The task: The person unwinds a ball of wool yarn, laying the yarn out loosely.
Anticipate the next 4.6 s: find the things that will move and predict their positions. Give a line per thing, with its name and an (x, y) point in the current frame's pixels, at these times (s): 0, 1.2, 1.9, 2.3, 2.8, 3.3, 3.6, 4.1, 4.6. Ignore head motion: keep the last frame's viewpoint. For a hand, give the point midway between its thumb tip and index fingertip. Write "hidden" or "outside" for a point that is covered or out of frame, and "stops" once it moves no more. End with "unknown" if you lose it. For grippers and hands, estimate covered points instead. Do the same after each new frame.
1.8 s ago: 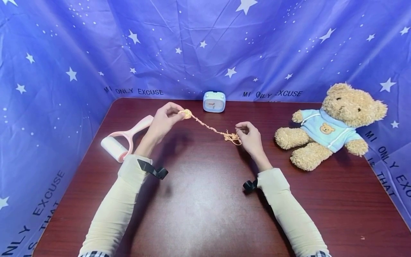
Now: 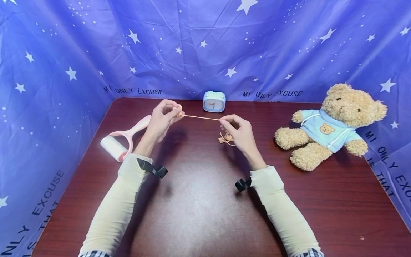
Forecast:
orange wool yarn ball: (179, 111) (176, 110) (173, 111) (167, 108) (168, 106) (177, 107) (182, 109) (184, 112) (187, 113)
left hand: (181, 106) (180, 106) (176, 106) (170, 104) (171, 103) (179, 104) (183, 105) (186, 107) (188, 109)
right hand: (224, 120) (246, 112) (263, 107) (275, 106) (263, 115) (243, 131) (242, 128) (213, 120) (196, 117)

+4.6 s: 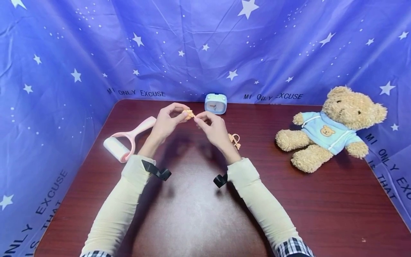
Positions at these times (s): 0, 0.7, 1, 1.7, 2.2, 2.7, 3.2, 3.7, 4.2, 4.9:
orange wool yarn ball: (189, 114) (186, 113) (183, 112) (184, 115) (176, 112) (171, 111) (176, 110) (183, 113) (188, 114) (190, 115)
left hand: (191, 110) (186, 111) (185, 108) (187, 111) (180, 109) (174, 107) (178, 107) (187, 110) (189, 111) (192, 112)
right hand: (198, 118) (228, 113) (232, 114) (250, 110) (267, 108) (281, 107) (264, 117) (248, 132) (237, 127) (205, 131)

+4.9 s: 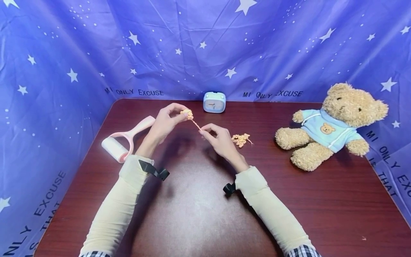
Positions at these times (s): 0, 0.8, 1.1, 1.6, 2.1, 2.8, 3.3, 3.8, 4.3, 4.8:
orange wool yarn ball: (187, 114) (181, 113) (180, 114) (172, 113) (170, 113) (164, 112) (160, 112) (165, 111) (166, 109) (169, 108)
left hand: (190, 112) (184, 110) (183, 110) (176, 108) (173, 108) (164, 109) (163, 111) (167, 109) (166, 107) (173, 105)
right hand: (203, 131) (248, 113) (261, 110) (276, 105) (281, 104) (287, 103) (290, 103) (290, 103) (287, 105) (266, 120)

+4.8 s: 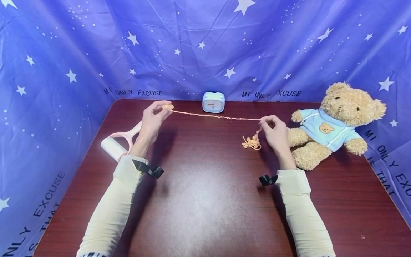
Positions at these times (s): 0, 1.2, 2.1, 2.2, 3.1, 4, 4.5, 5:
orange wool yarn ball: (168, 108) (184, 112) (180, 113) (179, 113) (175, 111) (171, 109) stops
left hand: (172, 105) (185, 108) (181, 109) (180, 109) (177, 105) (175, 107) (172, 106) (170, 107)
right hand: (265, 120) (219, 126) (212, 122) (217, 121) (241, 115) (252, 112) (257, 111) (260, 111)

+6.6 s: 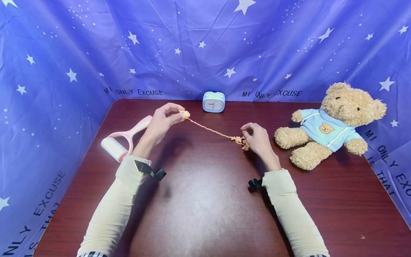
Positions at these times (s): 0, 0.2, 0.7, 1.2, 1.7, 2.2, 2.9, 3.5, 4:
orange wool yarn ball: (185, 115) (187, 115) (188, 117) (186, 118) (181, 116) (177, 116) (170, 116) (171, 113) (175, 113)
left hand: (187, 112) (188, 112) (189, 114) (187, 115) (183, 114) (177, 114) (171, 114) (171, 109) (177, 109)
right hand: (245, 130) (233, 126) (198, 125) (219, 112) (248, 106) (278, 101) (296, 102) (271, 113) (252, 133)

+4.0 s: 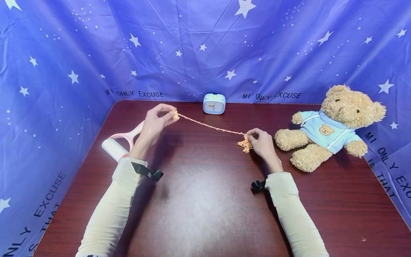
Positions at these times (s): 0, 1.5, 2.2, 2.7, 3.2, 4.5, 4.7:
orange wool yarn ball: (175, 114) (185, 122) (182, 122) (181, 121) (180, 122) (169, 115) (170, 115)
left hand: (177, 111) (188, 119) (185, 118) (183, 118) (182, 119) (171, 113) (172, 112)
right hand: (252, 134) (203, 124) (240, 111) (260, 106) (284, 104) (297, 105) (290, 108)

